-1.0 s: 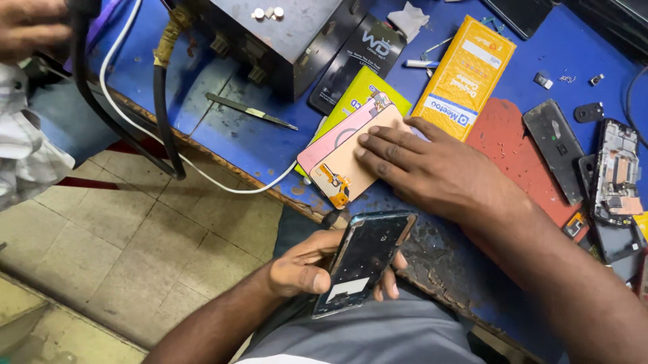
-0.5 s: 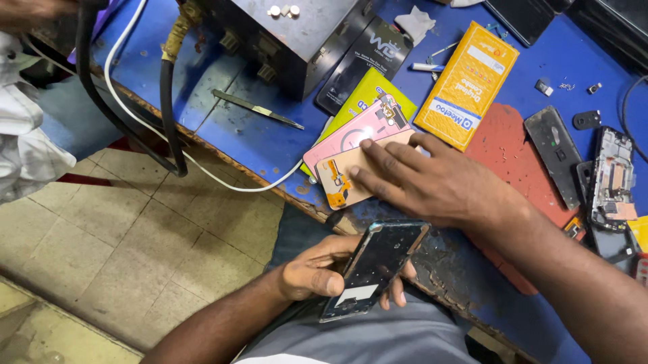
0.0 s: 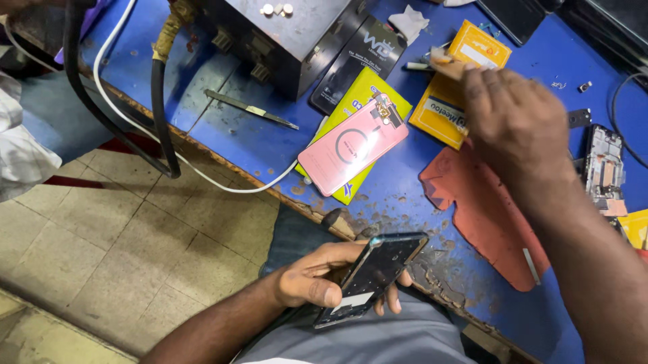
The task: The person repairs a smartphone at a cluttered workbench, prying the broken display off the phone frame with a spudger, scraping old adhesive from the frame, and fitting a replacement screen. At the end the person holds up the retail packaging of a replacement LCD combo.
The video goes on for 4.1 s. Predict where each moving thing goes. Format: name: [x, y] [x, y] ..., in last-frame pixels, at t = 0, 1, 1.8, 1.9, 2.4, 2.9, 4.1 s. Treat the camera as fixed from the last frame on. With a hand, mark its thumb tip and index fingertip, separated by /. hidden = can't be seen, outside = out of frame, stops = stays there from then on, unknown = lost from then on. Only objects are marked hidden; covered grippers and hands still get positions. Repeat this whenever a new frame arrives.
black phone frame: [371, 279] [379, 268] [502, 222] [511, 233] [550, 260] [553, 239] [522, 220]
copper-backed display with orange flex cable: [464, 71] [462, 95] stops
replacement screen with black printed film and pink back: [352, 145] [414, 83] [636, 240] [640, 250] [622, 277] outside [598, 244]
left hand: [333, 303]/[398, 278] [343, 289]/[404, 259] [518, 279]/[511, 232] [531, 289]/[520, 247] [568, 333]/[561, 279] [536, 214]/[565, 244] [530, 218]/[551, 233]
right hand: [473, 86]/[470, 68] [445, 101]/[438, 70] [553, 268]/[571, 230] [561, 277]/[573, 240] [562, 305]/[559, 258] [598, 307]/[614, 270] [522, 278]/[538, 234]

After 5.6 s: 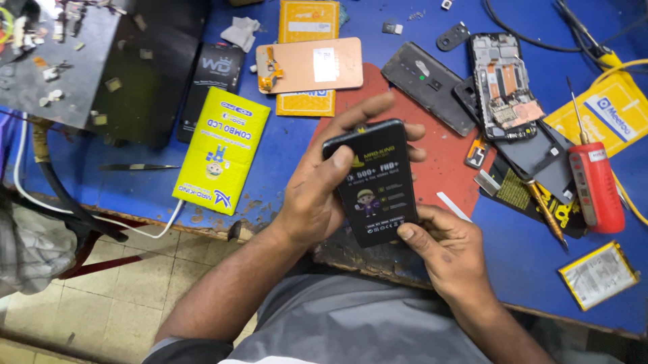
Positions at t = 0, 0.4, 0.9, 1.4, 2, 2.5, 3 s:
black phone frame: [364, 180] [376, 185] [378, 194] [358, 176] [357, 173] [350, 170] [351, 170]
replacement screen with black printed film and pink back: [372, 184] [382, 192] [379, 201] [358, 175] [359, 170] [351, 167] [352, 168]
left hand: [347, 157]/[384, 111] [375, 169]/[403, 120] [350, 169]/[369, 142] [314, 140]/[326, 113] [334, 155]/[321, 95] [329, 152]/[308, 100] [333, 156]/[310, 106]
right hand: [406, 229]/[398, 211] [408, 228]/[401, 212] [416, 239]/[426, 222] [409, 230]/[415, 219] [420, 213]/[418, 209] [410, 211]/[407, 191] [407, 211]/[406, 189]

